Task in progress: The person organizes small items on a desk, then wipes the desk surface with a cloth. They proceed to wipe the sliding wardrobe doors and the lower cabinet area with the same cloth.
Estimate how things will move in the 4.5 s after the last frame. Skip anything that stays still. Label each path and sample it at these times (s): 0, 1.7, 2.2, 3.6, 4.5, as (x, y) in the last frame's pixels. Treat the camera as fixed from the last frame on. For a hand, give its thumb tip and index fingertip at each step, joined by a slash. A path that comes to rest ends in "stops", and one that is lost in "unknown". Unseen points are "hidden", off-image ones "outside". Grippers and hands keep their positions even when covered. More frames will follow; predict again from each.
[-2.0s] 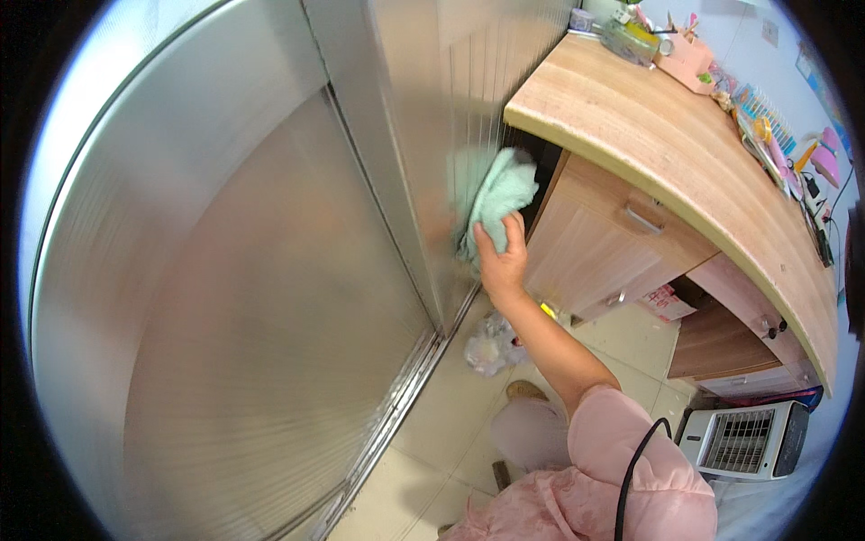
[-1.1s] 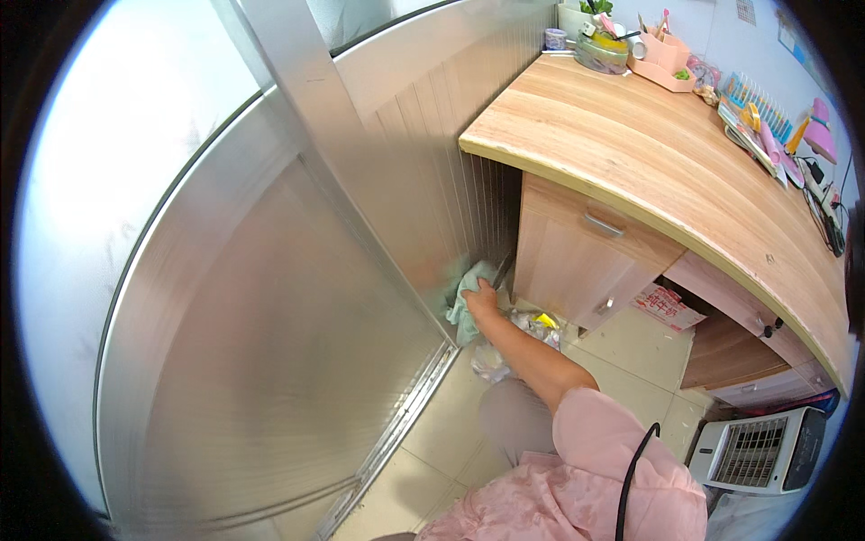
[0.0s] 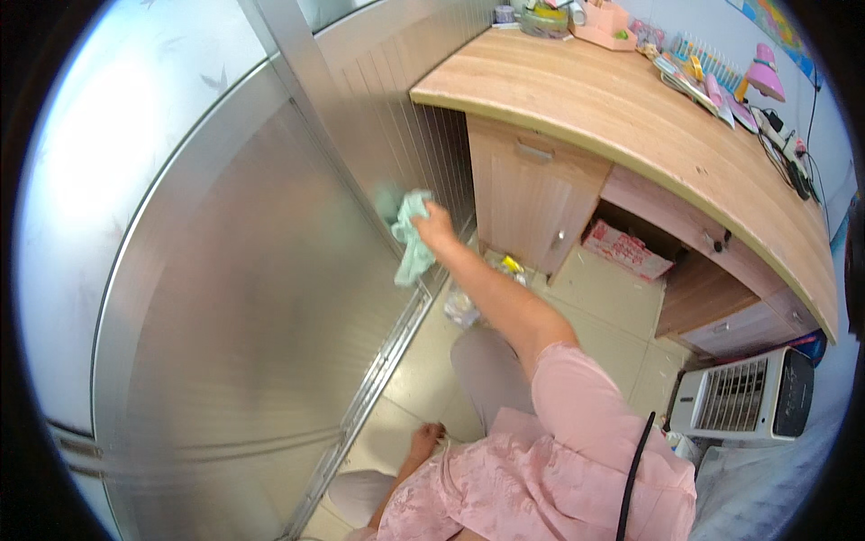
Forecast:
light green cloth: (412, 235) (404, 319) (292, 187) (228, 146) (102, 146)
left hand: (438, 430)/(439, 429) (109, 398)/(75, 394) (116, 390)/(83, 386) (288, 440)/(269, 432) (349, 441)/(338, 432)
right hand: (408, 220)/(412, 202) (408, 304)/(418, 304) (271, 226)/(275, 204) (221, 205)/(212, 175) (92, 196)/(96, 164)

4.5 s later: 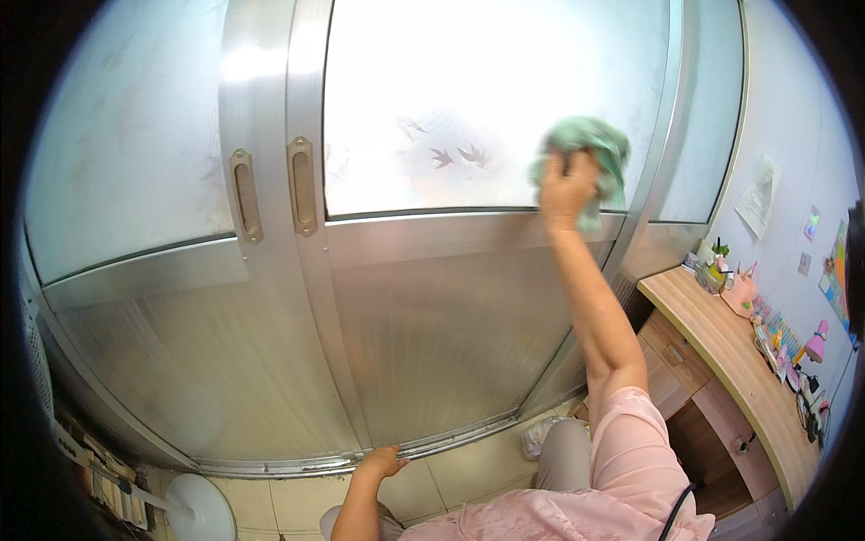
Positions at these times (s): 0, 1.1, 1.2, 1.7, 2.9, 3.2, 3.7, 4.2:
light green cloth: (587, 162) (452, 399) (455, 358) (503, 375) (509, 314) (436, 299) (394, 432) (341, 375)
left hand: (411, 460)/(399, 449) (408, 463)/(397, 448) (408, 461)/(398, 448) (418, 460)/(408, 446) (406, 462)/(398, 467) (386, 463)/(382, 468) (392, 471)/(387, 477) (392, 471)/(388, 475)
right hand: (550, 164)/(561, 155) (453, 409)/(447, 403) (467, 367)/(464, 352) (473, 379)/(486, 369) (478, 332)/(484, 322) (400, 353)/(389, 338) (386, 440)/(379, 436) (349, 392)/(337, 385)

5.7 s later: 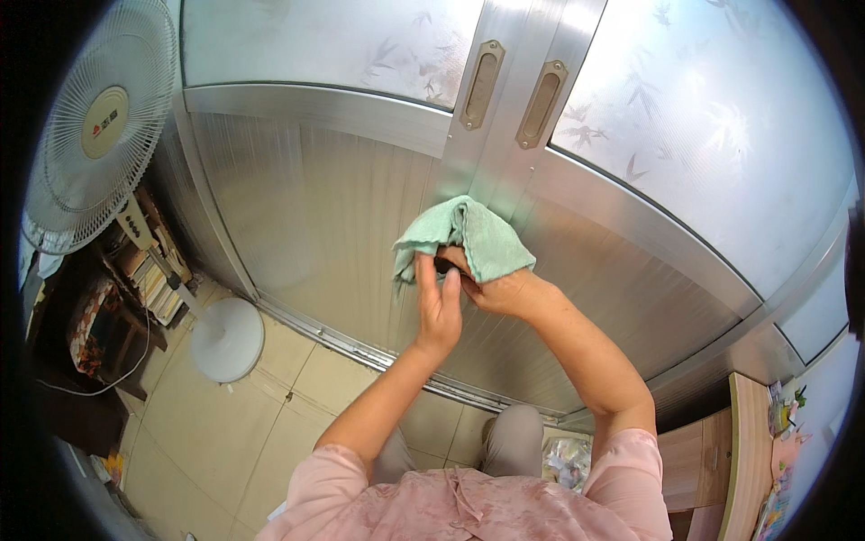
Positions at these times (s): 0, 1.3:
light green cloth: (464, 237) (453, 206)
left hand: (454, 274)/(438, 242) (471, 213)/(444, 170)
right hand: (463, 275)/(448, 253) (667, 227)/(678, 199)

